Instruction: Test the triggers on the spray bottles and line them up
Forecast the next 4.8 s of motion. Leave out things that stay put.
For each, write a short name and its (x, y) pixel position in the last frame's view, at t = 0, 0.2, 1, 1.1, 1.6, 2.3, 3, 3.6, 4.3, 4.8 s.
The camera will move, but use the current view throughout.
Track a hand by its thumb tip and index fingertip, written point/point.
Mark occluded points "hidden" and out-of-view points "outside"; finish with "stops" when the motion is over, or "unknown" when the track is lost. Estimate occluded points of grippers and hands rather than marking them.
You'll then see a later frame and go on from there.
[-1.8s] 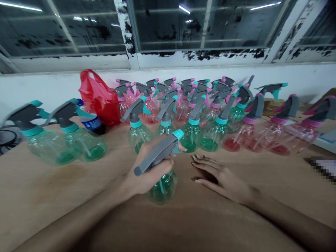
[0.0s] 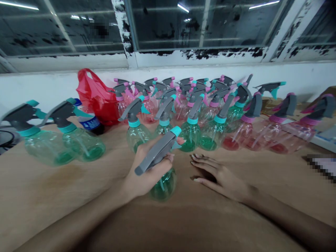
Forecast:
left hand: (170, 157)/(181, 143) (169, 160)/(185, 149) (171, 156)/(180, 148) (171, 157)/(181, 146) (172, 157)/(182, 144) (173, 158)/(182, 145) (169, 159)/(178, 156) (172, 158)/(182, 146) stops

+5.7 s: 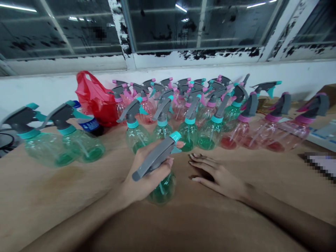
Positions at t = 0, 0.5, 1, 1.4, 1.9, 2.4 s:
green spray bottle with grey trigger head: (159, 172) (159, 176) (106, 180) (98, 150) (104, 139) (105, 133)
left hand: (171, 161)/(182, 148) (172, 161)/(174, 150) (113, 185)/(113, 155) (68, 183)/(78, 170) (80, 175)/(87, 166) (82, 176)/(91, 168)
right hand: (197, 180)/(189, 162) (174, 208)/(171, 167) (94, 217)/(113, 169) (87, 171)/(104, 143) (101, 152)/(106, 124) (109, 160)/(120, 135)

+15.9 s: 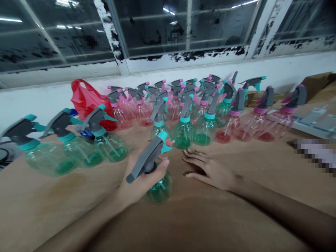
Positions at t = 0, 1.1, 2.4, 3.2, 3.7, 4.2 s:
green spray bottle with grey trigger head: (154, 170) (128, 169) (131, 132) stops
green spray bottle with grey trigger head: (159, 125) (159, 125) (159, 125) (159, 134) (164, 173) (168, 174)
left hand: (166, 160)/(169, 146) (130, 170)/(120, 141) (117, 188)/(123, 179) (119, 180)/(123, 177) (175, 170)/(164, 141) (177, 166)/(185, 146)
right hand: (190, 177)/(183, 159) (118, 193)/(127, 163) (156, 143)/(156, 136) (151, 145)/(166, 131) (156, 200)/(170, 170) (173, 215)/(172, 167)

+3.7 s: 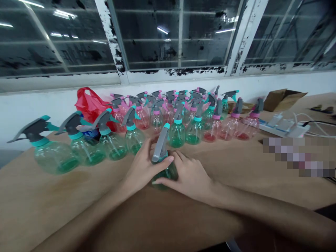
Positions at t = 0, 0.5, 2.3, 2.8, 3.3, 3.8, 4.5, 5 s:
green spray bottle with grey trigger head: (163, 160) (166, 162) (164, 154) stops
left hand: (172, 157)/(163, 136) (173, 154)/(179, 139) (170, 151)/(175, 147) (173, 150)/(181, 140) (173, 150)/(183, 142) (173, 151)/(181, 136) (173, 150)/(180, 141) (171, 150)/(179, 141)
right hand: (157, 181)/(167, 160) (170, 193)/(169, 158) (185, 172)/(178, 157) (185, 171)/(177, 156) (185, 171)/(178, 157) (188, 163)/(177, 157) (188, 165)/(177, 157) (193, 167)/(179, 156)

